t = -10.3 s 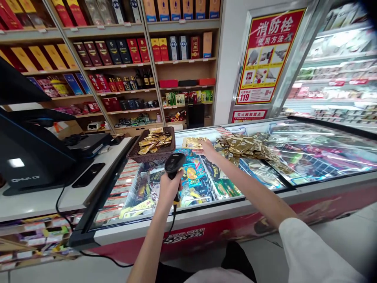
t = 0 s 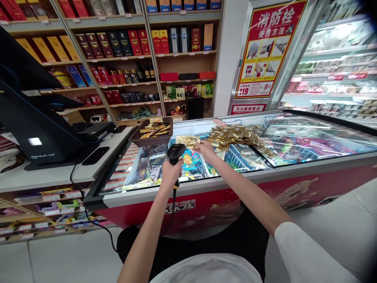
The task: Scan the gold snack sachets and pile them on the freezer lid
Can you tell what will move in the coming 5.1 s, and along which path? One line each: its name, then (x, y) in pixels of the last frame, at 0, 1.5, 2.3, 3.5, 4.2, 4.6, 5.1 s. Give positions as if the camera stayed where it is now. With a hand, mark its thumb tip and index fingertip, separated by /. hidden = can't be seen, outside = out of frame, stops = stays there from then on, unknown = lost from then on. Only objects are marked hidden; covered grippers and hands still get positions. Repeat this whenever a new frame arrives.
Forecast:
black handheld barcode scanner: (176, 153) (175, 151) (169, 159) hidden (175, 133) (172, 136) (170, 137)
gold snack sachet: (187, 141) (200, 129) hidden hidden hidden hidden hidden
gold snack sachet: hidden hidden hidden (160, 133) (197, 127) (189, 139) (190, 135)
right hand: (193, 142)/(198, 142) (206, 130)/(208, 129) (210, 138)/(210, 135) (165, 132)/(165, 134) (196, 126)/(199, 129) (193, 136)/(194, 136) (193, 134)/(195, 133)

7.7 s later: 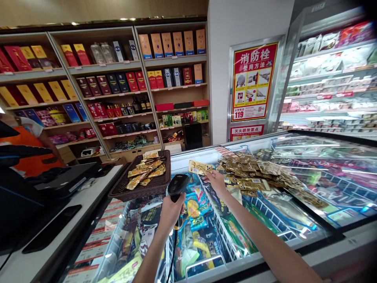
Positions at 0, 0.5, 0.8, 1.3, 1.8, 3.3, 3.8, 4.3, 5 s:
black handheld barcode scanner: (177, 186) (179, 188) (179, 188) (178, 187) (164, 184) (158, 186) (159, 186) (165, 186) (170, 187)
gold snack sachet: (200, 168) (200, 167) (201, 167) (227, 166) hidden hidden hidden hidden hidden
gold snack sachet: hidden hidden hidden hidden hidden (147, 178) (154, 176) (158, 175) (197, 173)
left hand: (188, 193)/(183, 200) (189, 194)/(184, 204) (189, 195)/(184, 204) (188, 195)/(183, 202) (175, 189)/(170, 200) (168, 189)/(164, 202) (168, 189)/(165, 201) (173, 191)/(170, 200) (179, 190)/(174, 202)
right hand: (204, 171)/(206, 174) (204, 170)/(205, 172) (205, 170)/(207, 173) (220, 167)/(223, 170) (198, 174)/(197, 175) unknown

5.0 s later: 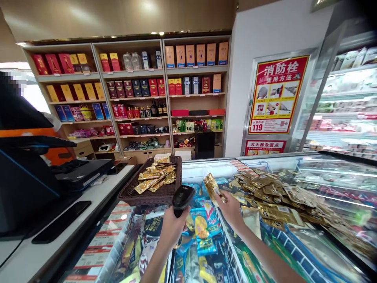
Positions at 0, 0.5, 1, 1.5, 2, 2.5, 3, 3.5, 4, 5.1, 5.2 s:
black handheld barcode scanner: (183, 200) (183, 199) (184, 200) (184, 200) (184, 201) (186, 202) (193, 207) (192, 206) (190, 205) (183, 204) (183, 204)
gold snack sachet: (212, 188) (209, 198) (217, 194) (215, 207) (217, 210) (214, 185) (215, 184) (227, 180) (247, 181) hidden hidden
left hand: (192, 206)/(185, 219) (193, 206)/(186, 219) (195, 207)/(187, 219) (194, 207)/(187, 220) (194, 209)/(187, 223) (197, 210)/(190, 224) (204, 217)/(195, 232) (202, 215)/(193, 229) (201, 213)/(192, 227) (190, 211)/(185, 222) (191, 212)/(186, 222)
right hand: (216, 193)/(216, 199) (216, 200)/(212, 204) (220, 192)/(222, 185) (219, 211)/(212, 209) (218, 211)/(223, 207) (222, 187)/(227, 194) (223, 187)/(225, 193) (230, 182)/(234, 189) (235, 186)/(236, 185) (170, 185)/(169, 185) (170, 182)/(170, 185)

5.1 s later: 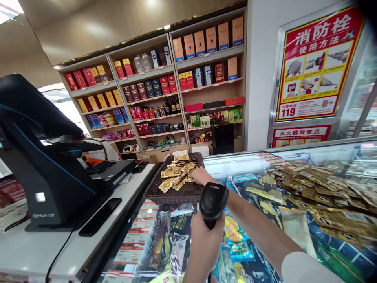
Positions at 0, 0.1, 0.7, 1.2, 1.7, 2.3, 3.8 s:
black handheld barcode scanner: (213, 203) (214, 204) (213, 205) (213, 204) (207, 198) (212, 201) (228, 207)
gold snack sachet: hidden hidden (189, 178) (190, 179) (212, 160) (242, 192) (293, 171)
left hand: (223, 212)/(218, 224) (225, 213)/(219, 224) (224, 210)/(215, 213) (223, 213)/(216, 215) (219, 206)/(213, 214) (226, 209)/(220, 222) (245, 219)/(235, 233)
right hand: (193, 180)/(192, 180) (193, 177)/(192, 180) (188, 185)/(189, 184) (196, 180)/(193, 174) (217, 159)/(218, 161) (252, 190)/(254, 193) (294, 179)/(292, 179)

